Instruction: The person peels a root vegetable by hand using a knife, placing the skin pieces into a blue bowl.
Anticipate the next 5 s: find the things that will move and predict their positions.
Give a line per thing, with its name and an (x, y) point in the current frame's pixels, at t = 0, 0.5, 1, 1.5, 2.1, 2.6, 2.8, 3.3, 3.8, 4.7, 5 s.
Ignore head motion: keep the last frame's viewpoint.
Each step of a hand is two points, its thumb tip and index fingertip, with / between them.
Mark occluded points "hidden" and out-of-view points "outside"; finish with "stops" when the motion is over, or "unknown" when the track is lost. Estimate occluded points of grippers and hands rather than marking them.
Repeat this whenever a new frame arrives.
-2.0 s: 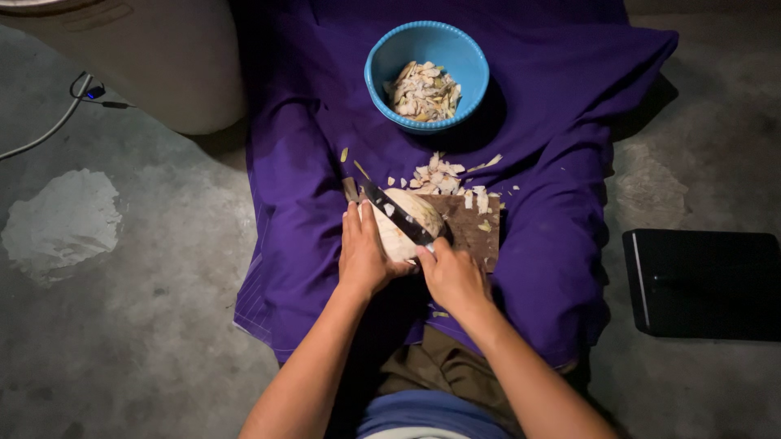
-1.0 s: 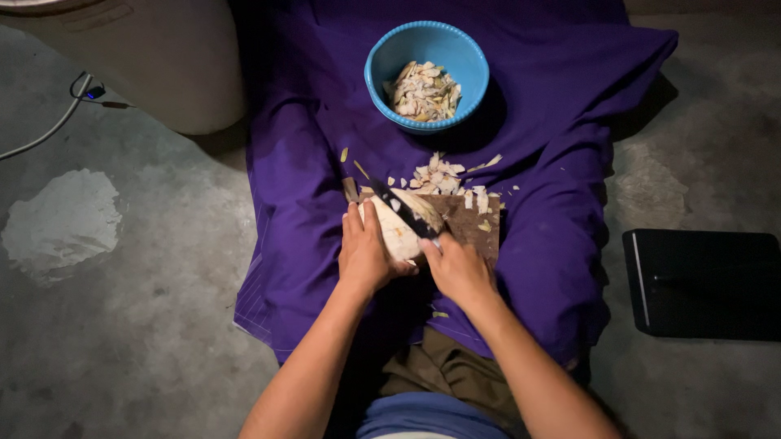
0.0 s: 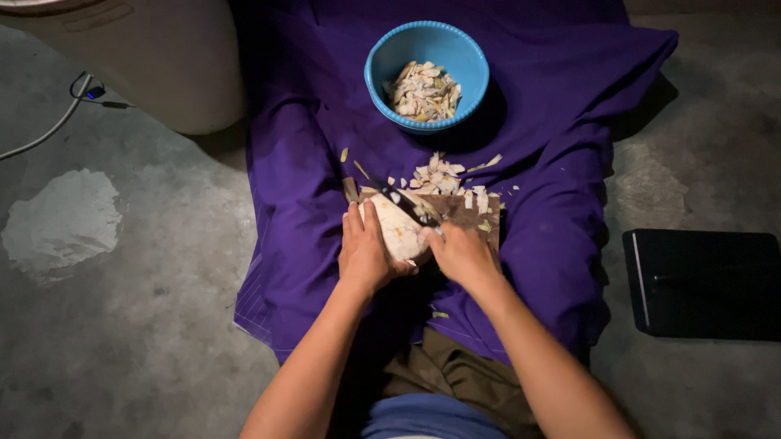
black-bladed knife: (417, 215) (417, 211) (414, 208) (415, 203) (420, 209) (416, 202) (421, 204) (424, 231) (411, 229) (409, 227) (421, 245)
right hand: (427, 231)/(444, 244) (431, 226)/(451, 241) (427, 218)/(450, 230) (426, 210)/(447, 222) (437, 218)/(455, 229) (428, 205)/(442, 219) (432, 208)/(449, 222) (433, 254)/(450, 274) (421, 248)/(435, 261) (420, 243)/(438, 259) (436, 264)/(460, 279)

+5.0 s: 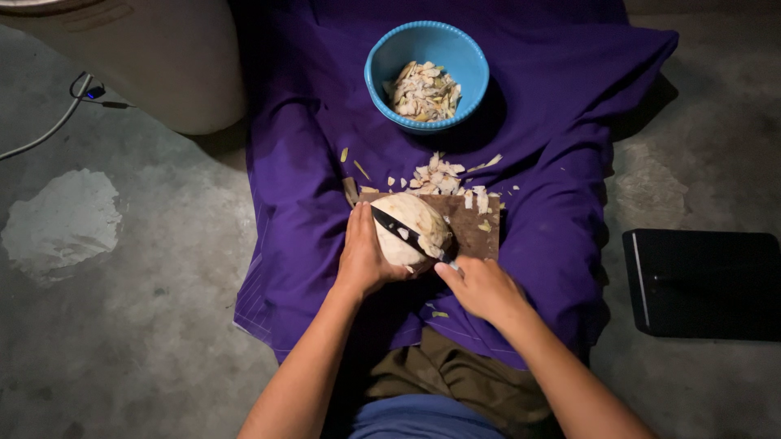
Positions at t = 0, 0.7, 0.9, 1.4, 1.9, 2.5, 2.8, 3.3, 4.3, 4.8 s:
black-bladed knife: (421, 245) (411, 223) (421, 238) (422, 233) (419, 224) (413, 208) (414, 207) (409, 197) (428, 225) (428, 222)
left hand: (408, 275)/(361, 201) (407, 275)/(361, 202) (407, 274)/(361, 202) (405, 274)/(362, 202) (406, 275)/(361, 203) (404, 275)/(362, 204) (405, 275)/(361, 203) (405, 276)/(361, 204) (421, 273)/(377, 201) (420, 278)/(378, 203)
right hand: (437, 264)/(460, 279) (425, 239)/(450, 255) (440, 254)/(466, 274) (440, 246)/(465, 264) (438, 237)/(463, 252) (425, 220)/(448, 231) (428, 216)/(451, 226) (417, 201)/(439, 213) (444, 245)/(461, 265) (443, 239)/(463, 258)

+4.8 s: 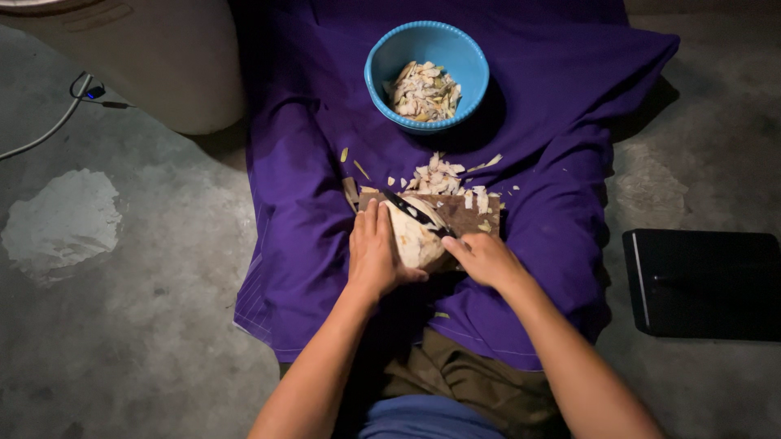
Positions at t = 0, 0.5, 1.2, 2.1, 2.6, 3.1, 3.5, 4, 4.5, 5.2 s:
black-bladed knife: (428, 222) (439, 230) (430, 214) (428, 212) (436, 243) (430, 234) (420, 224) (422, 214) (422, 216) (429, 216)
right hand: (444, 239)/(464, 258) (461, 249)/(482, 271) (438, 220)/(457, 241) (438, 215)/(459, 238) (458, 266)/(481, 287) (449, 253)/(476, 276) (438, 240)/(463, 258) (436, 228)/(458, 244) (442, 229)/(463, 245) (444, 226)/(465, 246)

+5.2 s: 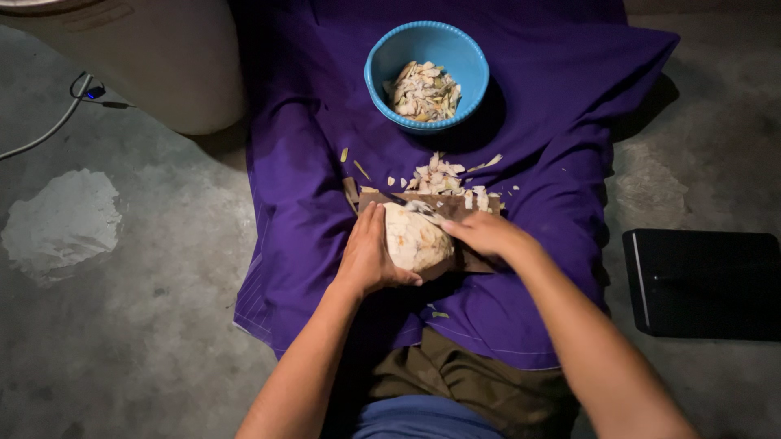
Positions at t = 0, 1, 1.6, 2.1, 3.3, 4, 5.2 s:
black-bladed knife: (428, 215) (426, 239) (411, 217) (411, 218) (424, 218) (449, 214) (431, 230)
right hand: (443, 225)/(464, 245) (445, 260)/(468, 279) (426, 232)/(450, 249) (427, 232)/(448, 246) (442, 228)/(465, 251) (463, 243)/(477, 262) (445, 273)/(448, 248)

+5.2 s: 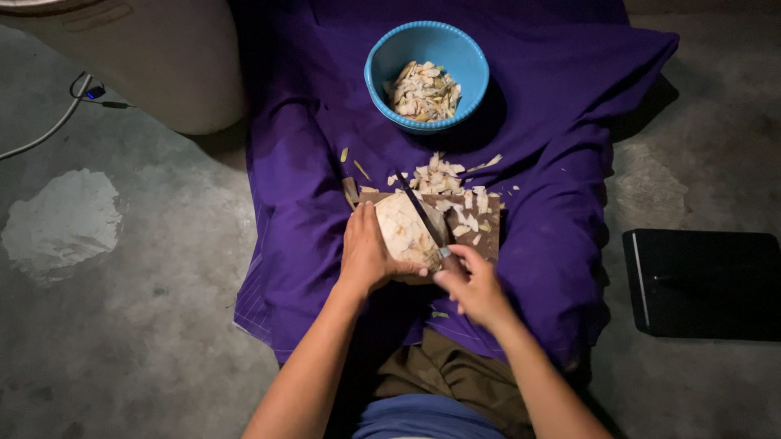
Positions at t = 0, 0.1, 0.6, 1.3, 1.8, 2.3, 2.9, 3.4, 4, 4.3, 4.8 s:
black-bladed knife: (431, 229) (428, 235) (418, 241) (413, 225) (410, 227) (407, 216) (419, 219) (431, 223) (444, 226) (421, 245) (415, 236)
left hand: (423, 273)/(364, 201) (423, 272)/(362, 202) (418, 273)/(361, 202) (418, 274)/(364, 201) (419, 273)/(367, 200) (419, 274)/(363, 202) (419, 274)/(361, 203) (419, 275)/(361, 203) (408, 277)/(380, 194) (422, 275)/(360, 210) (418, 273)/(360, 208)
right hand: (445, 272)/(448, 248) (436, 276)/(447, 250) (440, 276)/(447, 253) (431, 248)/(440, 247) (427, 249)/(440, 247) (418, 237)/(431, 231) (433, 243)/(443, 237) (444, 242)/(455, 245) (459, 259)/(469, 253) (436, 274)/(447, 268) (428, 262)/(443, 258)

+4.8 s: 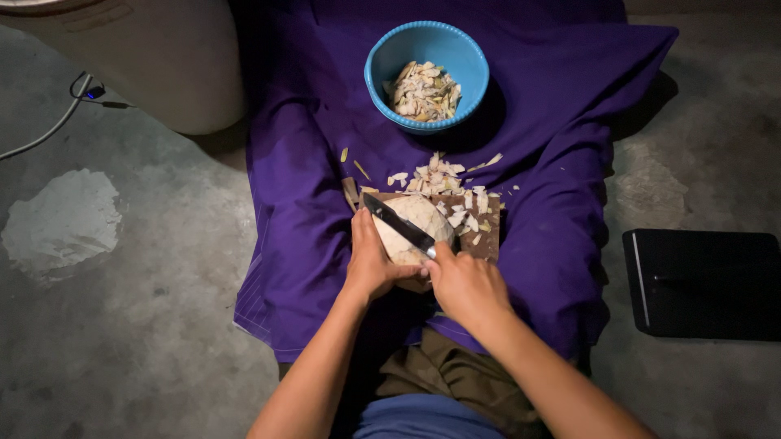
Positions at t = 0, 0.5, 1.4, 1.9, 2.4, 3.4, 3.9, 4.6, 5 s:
black-bladed knife: (415, 235) (412, 220) (427, 208) (426, 204) (459, 213) (418, 200) (423, 204) (447, 218) (444, 216)
left hand: (418, 272)/(360, 207) (423, 275)/(361, 207) (424, 276)/(360, 207) (423, 276)/(361, 206) (409, 272)/(370, 192) stops
right hand: (428, 261)/(443, 257) (427, 242)/(439, 238) (439, 224)/(449, 223) (439, 220)/(449, 222) (472, 242)/(481, 239) (427, 218)/(439, 220) (438, 222)/(449, 223) (461, 242)/(471, 245) (454, 241)/(466, 246)

